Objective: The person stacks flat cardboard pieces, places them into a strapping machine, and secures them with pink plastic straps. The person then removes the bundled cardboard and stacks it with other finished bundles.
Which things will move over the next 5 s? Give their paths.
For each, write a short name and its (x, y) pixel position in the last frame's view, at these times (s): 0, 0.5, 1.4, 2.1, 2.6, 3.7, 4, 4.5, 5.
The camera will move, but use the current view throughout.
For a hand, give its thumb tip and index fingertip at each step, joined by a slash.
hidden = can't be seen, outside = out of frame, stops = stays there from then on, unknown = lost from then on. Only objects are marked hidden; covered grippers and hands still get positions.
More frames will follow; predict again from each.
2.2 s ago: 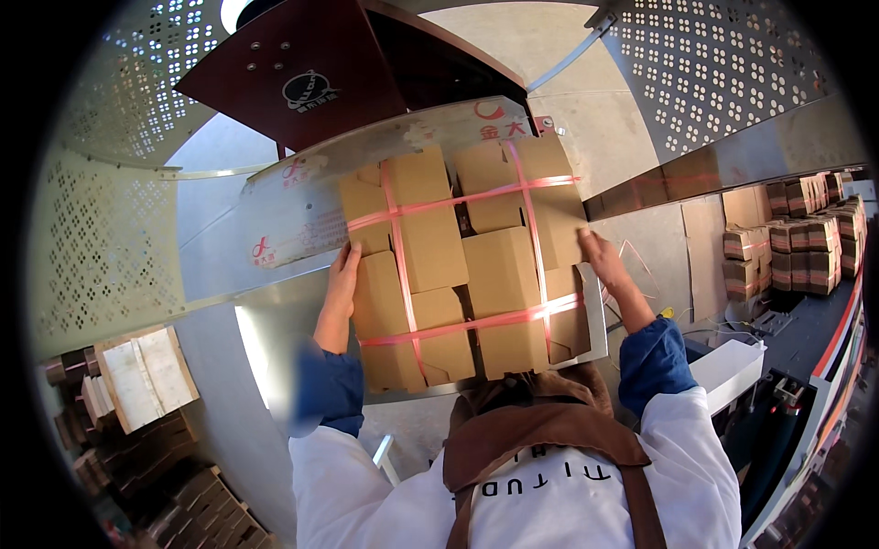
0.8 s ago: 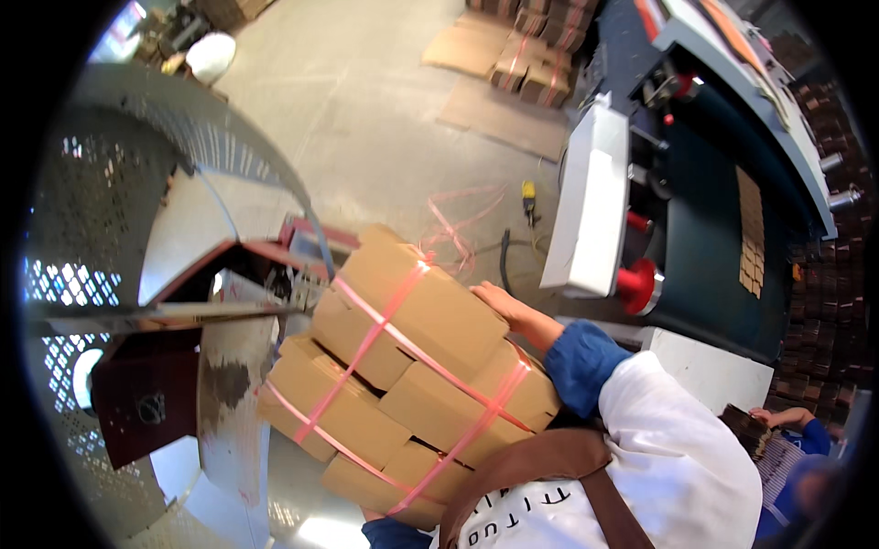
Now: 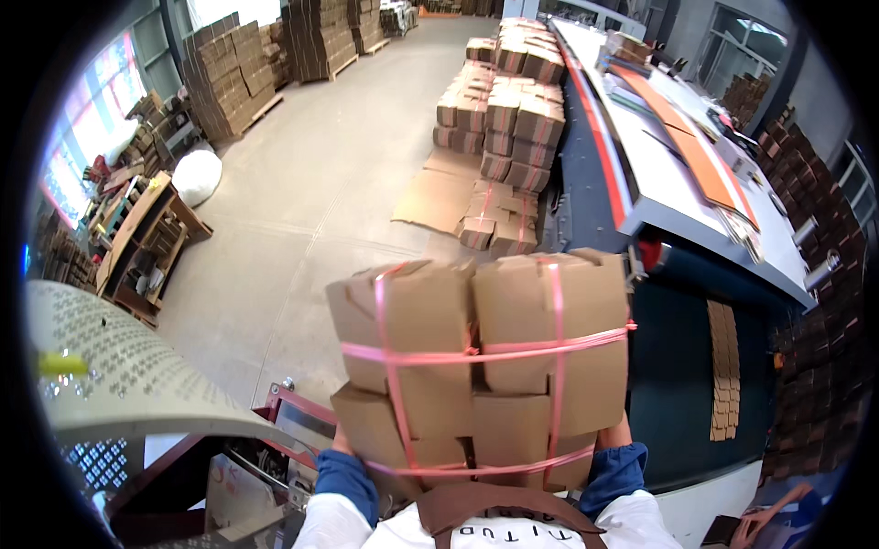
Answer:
large cross-strapped cardboard bundle: (478, 371) (454, 257) (366, 107) (379, 68) (427, 53) (473, 68) (478, 69) stops
right hand: (583, 356)/(571, 358) (531, 232)/(522, 237) (424, 86)/(419, 91) (419, 57)/(415, 61) (457, 48)/(453, 52) (470, 81)/(468, 85) (478, 77)/(475, 82) (478, 75)/(474, 81) (430, 72)/(429, 78)

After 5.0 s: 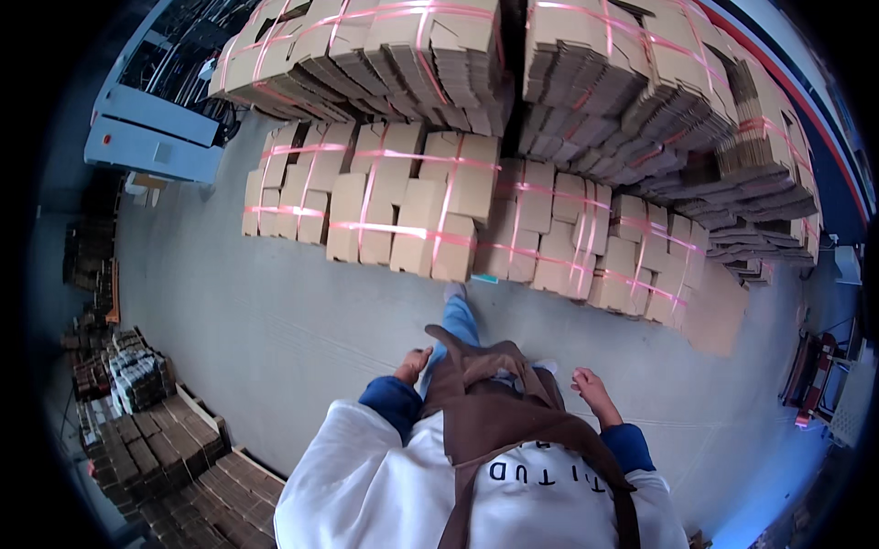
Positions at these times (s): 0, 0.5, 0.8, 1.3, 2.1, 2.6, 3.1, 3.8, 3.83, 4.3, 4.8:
left hand: (432, 348)/(425, 356) (568, 338)/(554, 338) (605, 301)/(587, 299) (775, 347)/(771, 343) (801, 284)/(798, 283) (818, 286)/(814, 287) (842, 262)/(840, 259) (850, 252)/(845, 249) (850, 252)/(846, 249) (855, 245)/(851, 242) (857, 229)/(854, 223)
right hand: (575, 372)/(574, 370) (676, 427)/(671, 422) (697, 451)/(687, 450) (668, 464)/(657, 469) (791, 383)/(786, 385) (813, 363)/(809, 365) (849, 287)/(846, 287) (844, 286)/(842, 289) (843, 286)/(842, 289) (848, 254)/(845, 257) unknown

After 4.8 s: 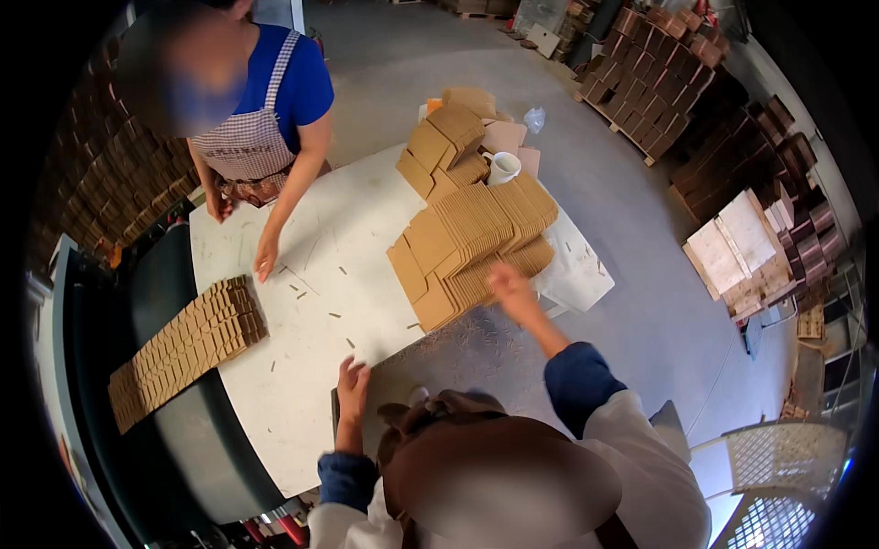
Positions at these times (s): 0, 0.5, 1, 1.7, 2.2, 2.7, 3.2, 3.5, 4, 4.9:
stack of flat cardboard pieces: (474, 247) (459, 247) (454, 257) (377, 359) (431, 538) outside outside outside outside outside
left hand: (370, 369)/(356, 357) (425, 307)/(385, 275) (435, 304)/(395, 260) (416, 400)/(363, 413) outside/(463, 547) outside/(516, 543) outside outside outside outside
right hand: (491, 280)/(494, 268) (519, 214)/(509, 227) (498, 248)/(489, 242) (365, 297)/(361, 305) (367, 542)/(381, 527) outside outside outside outside outside

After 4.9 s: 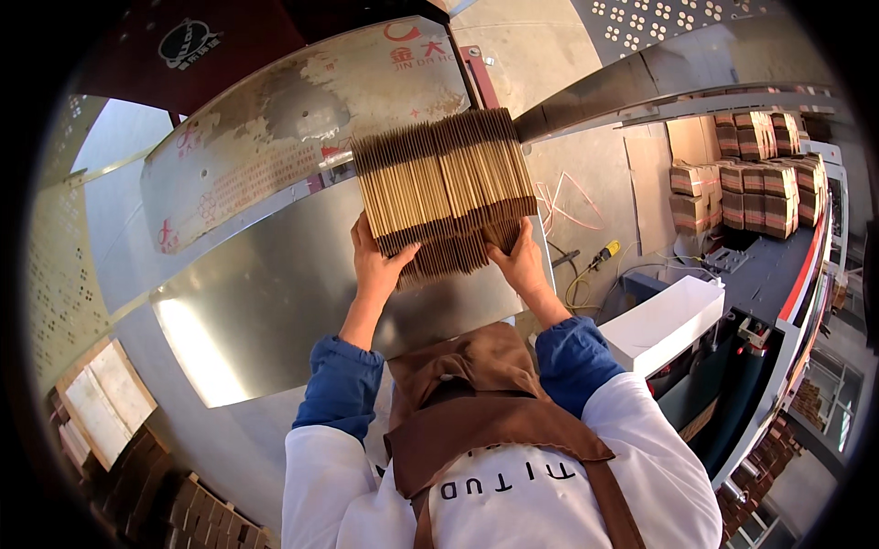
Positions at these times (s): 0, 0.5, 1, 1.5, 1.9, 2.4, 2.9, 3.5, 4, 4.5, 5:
stack of flat cardboard pieces: (445, 189) (430, 152) (432, 143) (437, 133) (440, 129) (436, 131) (437, 130) (437, 132) (440, 165) (280, 279) (233, 393)
left hand: (413, 248)/(376, 211) (401, 207)/(361, 175) (401, 195)/(357, 166) (405, 196)/(357, 162) (411, 189)/(365, 159) (415, 187)/(368, 154) (416, 186)/(368, 155) (416, 185)/(368, 157) (424, 220)/(374, 194) (355, 342)/(332, 356) (434, 347)/(441, 365)
right hand: (492, 249)/(519, 219) (487, 205)/(504, 172) (486, 197)/(503, 163) (489, 201)/(504, 168) (492, 198)/(508, 166) (491, 196)/(507, 164) (489, 197)/(504, 168) (484, 198)/(504, 167) (495, 218)/(511, 185) (335, 260)/(322, 226) (358, 189)/(360, 188)

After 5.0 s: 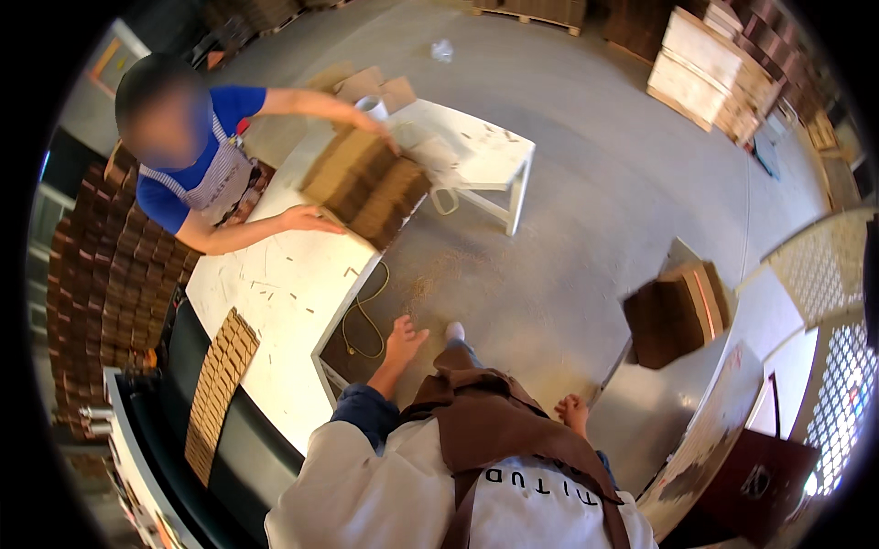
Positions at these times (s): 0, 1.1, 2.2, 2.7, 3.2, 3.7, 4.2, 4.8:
stack of flat cardboard pieces: (364, 188) (383, 198) (366, 176) (400, 273) (450, 373) (518, 456) (512, 453) (509, 463)
left hand: (428, 329)/(409, 312) (395, 247)/(371, 241) (315, 200)/(333, 183) (400, 200)/(432, 219) (491, 345)/(474, 333) (501, 406)/(565, 410) (495, 415)/(543, 405) (493, 420)/(540, 417)
right hand: (571, 392)/(570, 391) (418, 150)/(413, 153) (417, 179)/(436, 172) (435, 376)/(437, 373) (465, 440)/(438, 429) (477, 513)/(487, 509) (449, 460)/(458, 483) (446, 459)/(452, 494)

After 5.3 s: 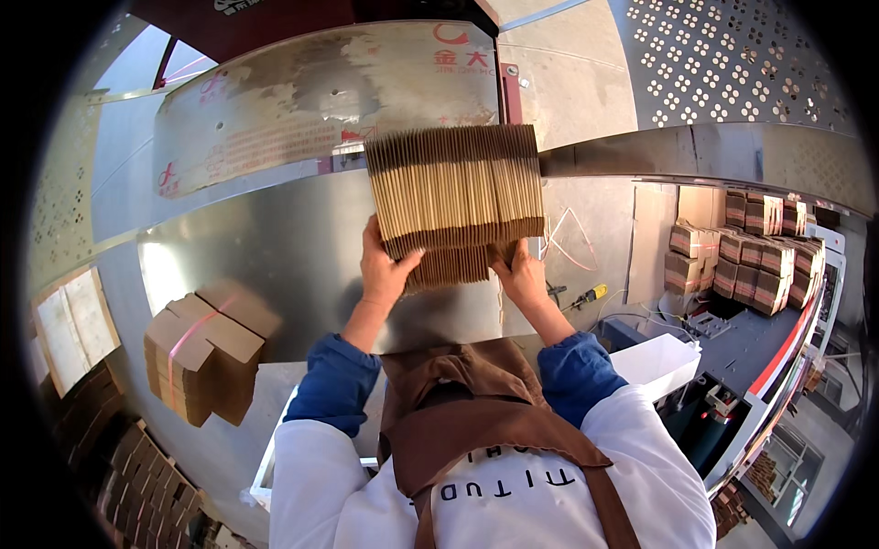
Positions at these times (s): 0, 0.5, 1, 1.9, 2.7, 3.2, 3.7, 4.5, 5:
stack of flat cardboard pieces: (456, 202) (453, 154) (463, 145) (457, 145) (456, 143) (464, 141) (445, 171) (407, 273) (473, 231)
left hand: (418, 250)/(381, 214) (410, 200)/(376, 166) (419, 194)/(379, 160) (417, 192)/(380, 155) (421, 191)/(384, 153) (425, 190)/(385, 151) (415, 221)/(376, 186) (338, 272)/(351, 252) (403, 214)/(412, 207)
right hand: (493, 259)/(516, 245) (490, 216)/(512, 193) (493, 213)/(512, 194) (488, 213)/(508, 193) (487, 212)/(508, 190) (492, 211)/(511, 196) (489, 240)/(516, 211) (473, 283)/(491, 253) (545, 266)/(559, 243)

